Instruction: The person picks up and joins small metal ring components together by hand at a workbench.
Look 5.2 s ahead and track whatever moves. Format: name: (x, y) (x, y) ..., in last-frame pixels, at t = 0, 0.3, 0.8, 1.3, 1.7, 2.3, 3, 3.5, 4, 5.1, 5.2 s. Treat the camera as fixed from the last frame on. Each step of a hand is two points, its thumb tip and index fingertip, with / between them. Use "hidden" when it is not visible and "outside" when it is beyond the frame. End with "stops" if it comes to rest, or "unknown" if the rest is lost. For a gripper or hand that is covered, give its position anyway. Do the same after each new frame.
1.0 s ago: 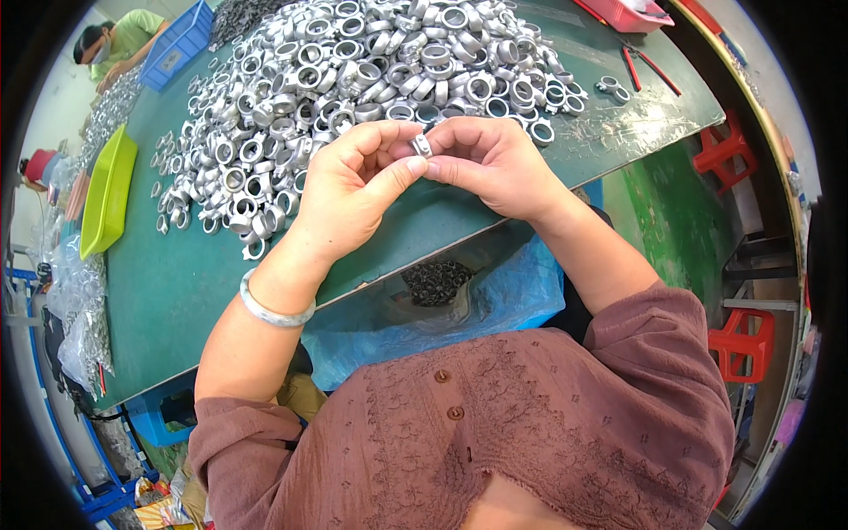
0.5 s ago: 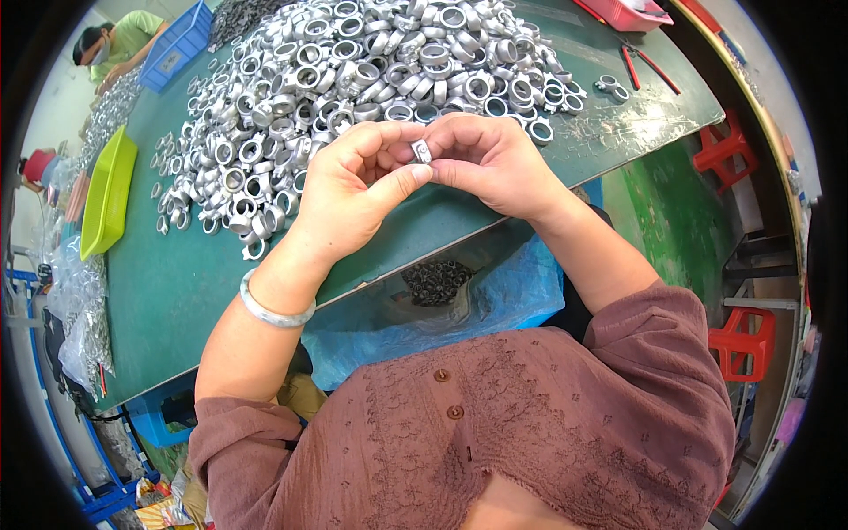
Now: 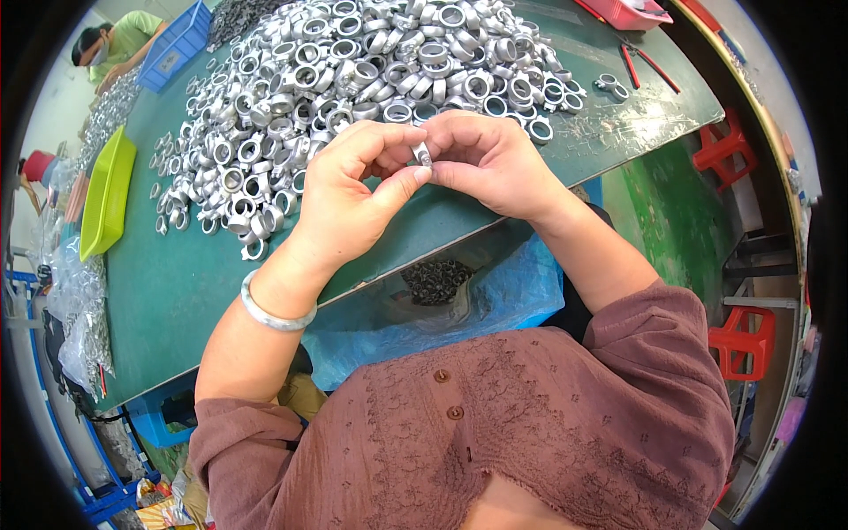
left hand: (414, 173)/(420, 138) (414, 171)/(419, 135) (416, 169)/(415, 115) (415, 166)/(414, 117) (412, 159)/(420, 120) (410, 159)/(410, 145) (420, 166)/(414, 166) (423, 173)/(417, 171) (422, 182)/(414, 178) (418, 177)/(412, 167) (417, 175)/(412, 167)
right hand: (431, 171)/(426, 155) (432, 171)/(423, 151) (432, 169)/(433, 157) (430, 169)/(433, 155) (427, 169)/(425, 148) (436, 147)/(415, 138) (439, 143)/(418, 140) (440, 142)/(423, 147) (444, 141)/(419, 146) (441, 150)/(420, 140) (443, 146)/(420, 137)

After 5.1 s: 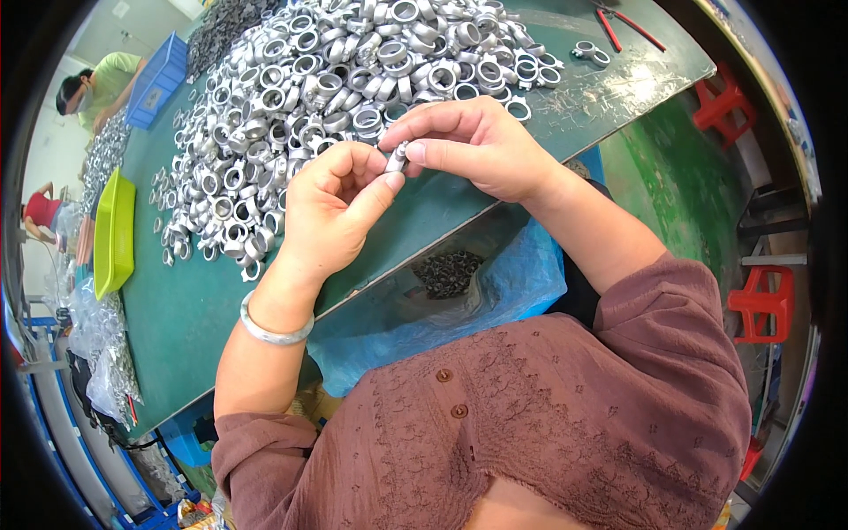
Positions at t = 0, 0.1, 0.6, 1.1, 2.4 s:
left hand: (395, 180)/(387, 171) (394, 178)/(387, 171) (383, 165)/(385, 159) (379, 161)/(383, 151) (385, 172)/(385, 160)

